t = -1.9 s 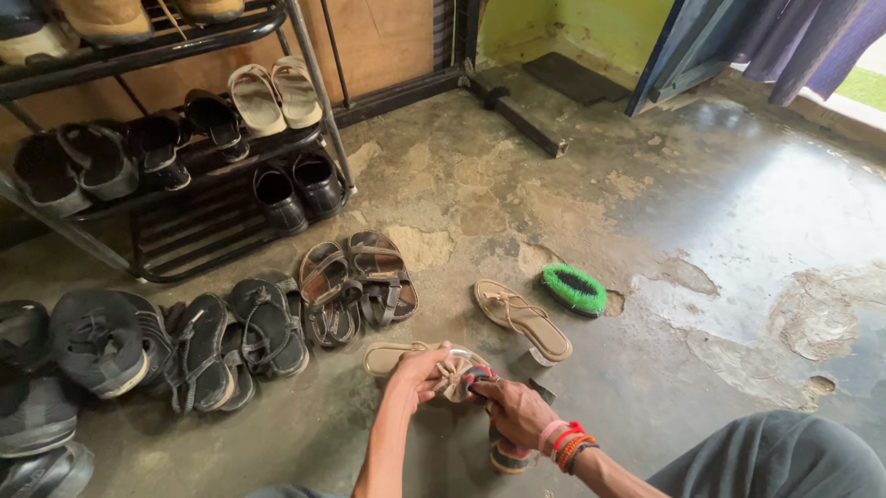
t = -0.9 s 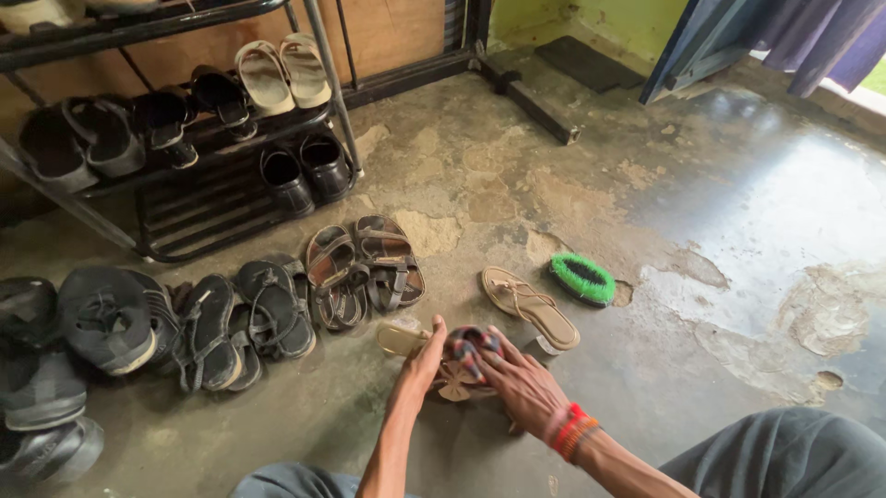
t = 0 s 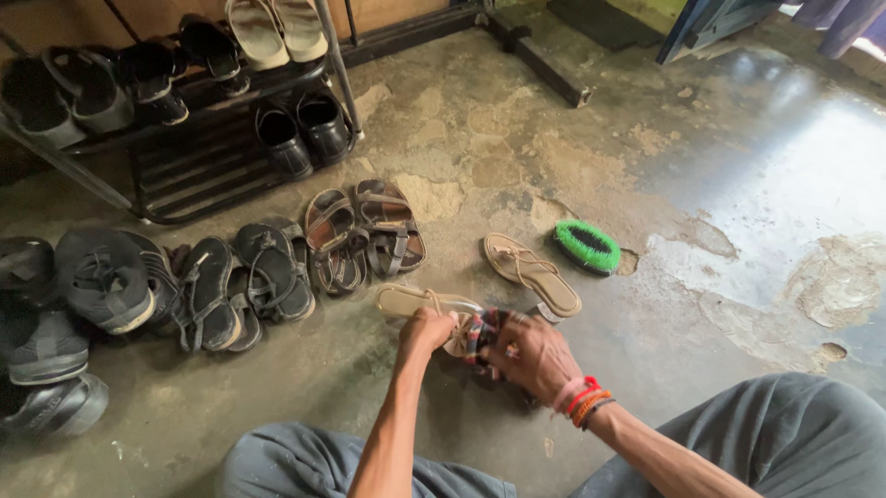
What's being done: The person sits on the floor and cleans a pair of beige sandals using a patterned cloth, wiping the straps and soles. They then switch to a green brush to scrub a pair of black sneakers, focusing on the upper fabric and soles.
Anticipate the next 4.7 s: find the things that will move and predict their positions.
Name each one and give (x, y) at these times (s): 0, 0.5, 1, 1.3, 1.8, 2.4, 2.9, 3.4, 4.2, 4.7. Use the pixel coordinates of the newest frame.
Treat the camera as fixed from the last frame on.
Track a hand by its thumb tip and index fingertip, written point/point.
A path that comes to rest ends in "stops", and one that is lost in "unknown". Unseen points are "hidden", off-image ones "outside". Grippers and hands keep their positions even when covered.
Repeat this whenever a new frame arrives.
beige heeled sandal with bow: (435, 310) (436, 299) (438, 296) (442, 290) (439, 290) (436, 289) (435, 283) (436, 283) stops
red and dark plaid cloth: (486, 343) (490, 345) (481, 376) (501, 358) (473, 369) (475, 356) (470, 344) (450, 316) (485, 357) (477, 351)
left hand: (454, 313)/(439, 324) (434, 310)/(419, 301) (441, 340)/(421, 328) (436, 330)/(428, 325) (431, 344)/(425, 340) (434, 339)/(425, 339) (441, 338)/(425, 335) (444, 343)/(423, 333) (431, 342)/(425, 336) (436, 337)/(431, 339)
right hand: (488, 354)/(501, 352) (486, 318)/(488, 298) (439, 313)/(431, 296) (449, 330)/(432, 307) (443, 327)/(439, 310) (437, 319)/(443, 296) (452, 326)/(441, 306) (446, 329)/(436, 309) (427, 306)/(432, 288) (427, 305)/(438, 285)

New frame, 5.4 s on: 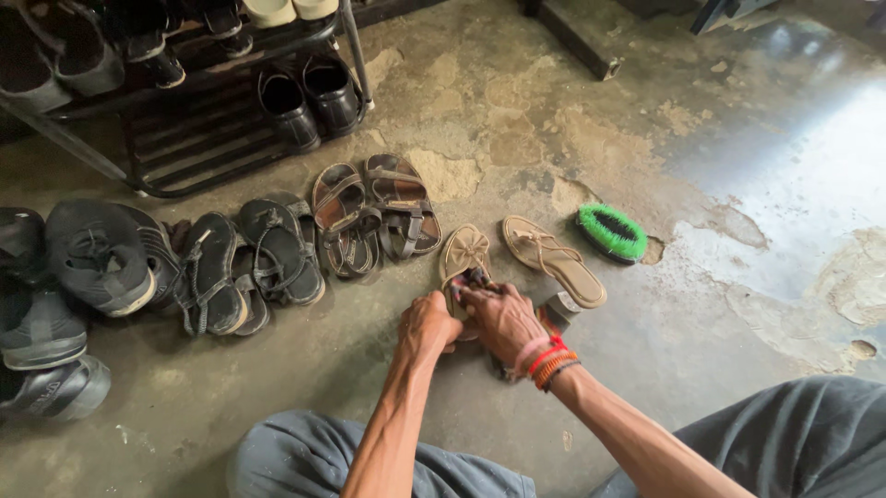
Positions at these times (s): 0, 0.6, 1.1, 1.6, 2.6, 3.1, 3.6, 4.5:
beige heeled sandal with bow: (462, 274) (462, 275) (439, 297) (439, 293) (444, 248) (465, 164) (410, 111) (447, 24)
red and dark plaid cloth: (478, 297) (544, 345) (523, 337) (521, 334) (548, 326) (501, 221) (548, 135) (534, 206)
left hand: (464, 330)/(447, 318) (448, 315)/(432, 282) (409, 305)/(406, 283) (408, 302)/(403, 288) (422, 265)/(423, 275) (440, 209)/(467, 225) (454, 155)/(455, 136) (458, 116)/(476, 77)
right hand: (474, 312)/(460, 289) (547, 290)/(540, 279) (510, 293)/(497, 281) (509, 306)/(497, 294) (535, 268)/(534, 240) (480, 304)/(469, 249) (489, 238)/(506, 150) (584, 162)/(523, 138)

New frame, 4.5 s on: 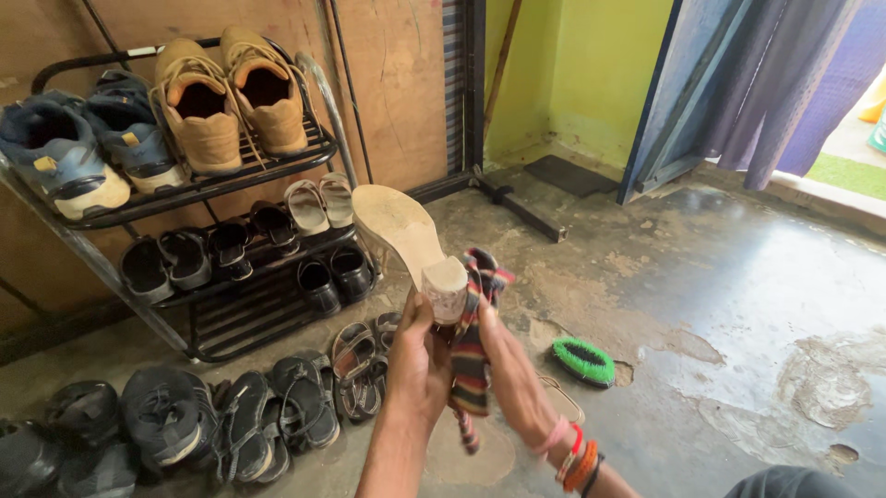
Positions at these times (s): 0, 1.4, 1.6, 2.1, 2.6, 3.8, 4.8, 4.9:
beige heeled sandal with bow: (415, 249) (434, 192) (436, 191) (482, 199) (459, 249) (441, 272) (408, 256) (406, 255)
red and dark plaid cloth: (473, 339) (482, 357) (463, 354) (482, 335) (520, 334) (489, 213) (476, 259) (452, 289)
left hand: (424, 293)/(435, 271) (476, 260)/(426, 227) (458, 264)/(417, 228) (458, 262)/(419, 224) (449, 284)/(426, 238) (428, 304)/(443, 275) (414, 298)/(376, 297) (409, 296)/(376, 298)
right hand: (490, 312)/(466, 300) (512, 236)/(446, 245) (508, 242)/(431, 261) (525, 216)/(436, 245) (504, 266)/(496, 240) (514, 259)/(468, 218) (469, 287)/(447, 242) (456, 318)/(418, 270)

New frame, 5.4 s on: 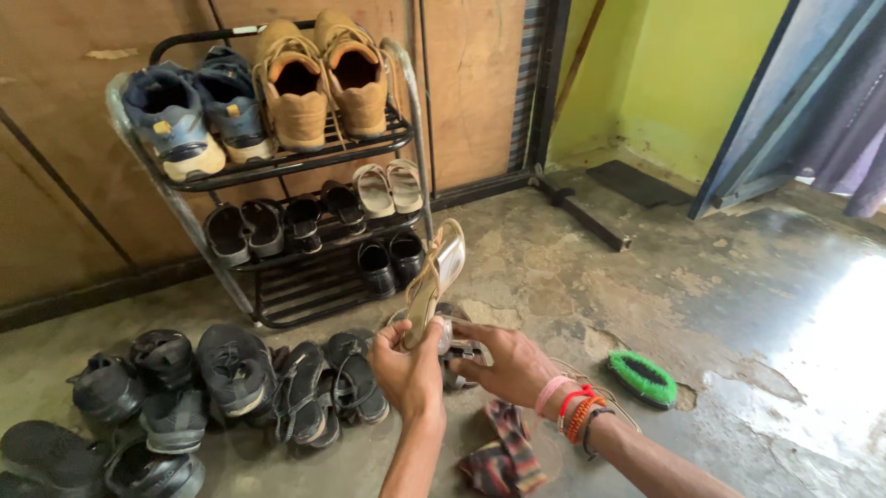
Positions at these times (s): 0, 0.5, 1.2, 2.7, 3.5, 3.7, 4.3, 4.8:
beige heeled sandal with bow: (433, 284) (362, 274) (366, 211) (371, 196) stops
beige heeled sandal with bow: (616, 411) (616, 411) (616, 411) (616, 411) (648, 394) (644, 386) (595, 375) (568, 393)
red and dark plaid cloth: (503, 454) (503, 454) (503, 454) (518, 472) (670, 414) (647, 409) (566, 412) (541, 428)
left hand: (436, 319)/(409, 327) (389, 301)/(360, 310) (378, 230)/(356, 213) (522, 447)/(514, 420) (637, 457)/(628, 418) (606, 446)/(603, 421) (557, 431)/(548, 414) (528, 457)/(517, 410)
right hand: (461, 369)/(456, 328) (381, 327)/(386, 289) (380, 240)/(373, 223) (527, 439)/(524, 418) (689, 422)/(692, 389) (666, 429)/(662, 390) (574, 443)/(556, 415) (574, 431)/(559, 422)

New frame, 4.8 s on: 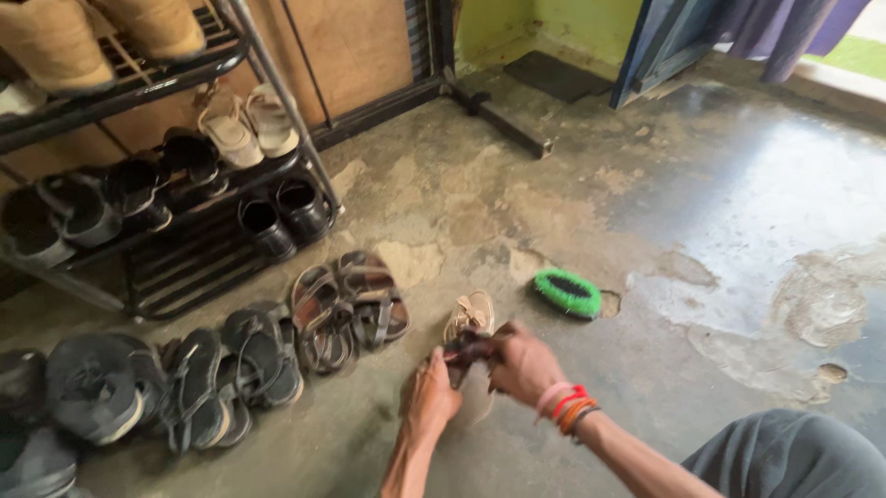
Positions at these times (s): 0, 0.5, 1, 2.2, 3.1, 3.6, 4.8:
beige heeled sandal with bow: (469, 335) (479, 324) (489, 260) (406, 170) (346, 186) (406, 120) (369, 156)
red and dark plaid cloth: (472, 354) (499, 343) (517, 277) outside outside (414, 14) (374, 144)
left hand: (457, 389)/(443, 343) (474, 309)/(484, 321) (469, 273)/(502, 275) (493, 246)/(485, 175) (451, 223)/(436, 143) (449, 182)/(460, 123) (272, 160)/(360, 115)
right hand: (498, 358)/(483, 350) (498, 341)/(508, 334) (519, 289)/(519, 257) (539, 59)/(490, 14) (410, 113)/(379, 112) (469, 104)/(433, 40) (413, 157)/(401, 99)

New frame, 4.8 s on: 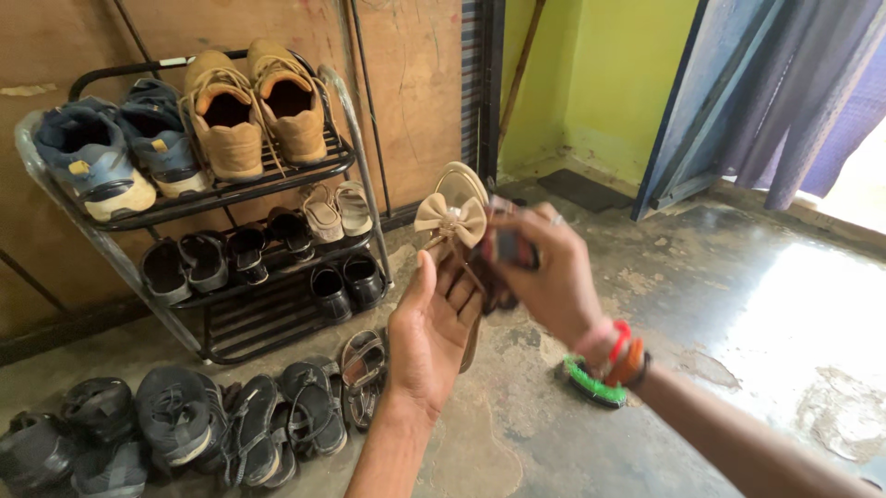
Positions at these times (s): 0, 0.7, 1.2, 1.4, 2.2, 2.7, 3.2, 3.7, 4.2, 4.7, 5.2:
beige heeled sandal with bow: (458, 253) (459, 246) (415, 286) (424, 270) (408, 289) (410, 294) (456, 279) (455, 280) (410, 274) (391, 278) (393, 269)
red and dark plaid cloth: (504, 253) (497, 290) (465, 237) (487, 189) (455, 233) (465, 233) (512, 225) (508, 267) (464, 336) (456, 357) (486, 317)
left hand: (423, 253)/(465, 230) (430, 258)/(476, 250) (488, 299)/(492, 269) (482, 299)/(483, 266) (475, 317)/(482, 283) (481, 319)/(481, 271) (481, 306)/(479, 269) (438, 291)/(444, 259) (374, 288)/(389, 263) (370, 291)/(372, 267) (436, 310)/(404, 289)
right hand: (491, 257)/(488, 222) (488, 287)/(485, 255) (489, 248)/(451, 251) (494, 221)/(465, 217) (465, 269)/(444, 258) (483, 258)/(459, 257) (511, 242)/(493, 224) (504, 281)/(489, 239) (464, 343)/(456, 311) (457, 334)/(443, 323) (487, 310)/(482, 290)

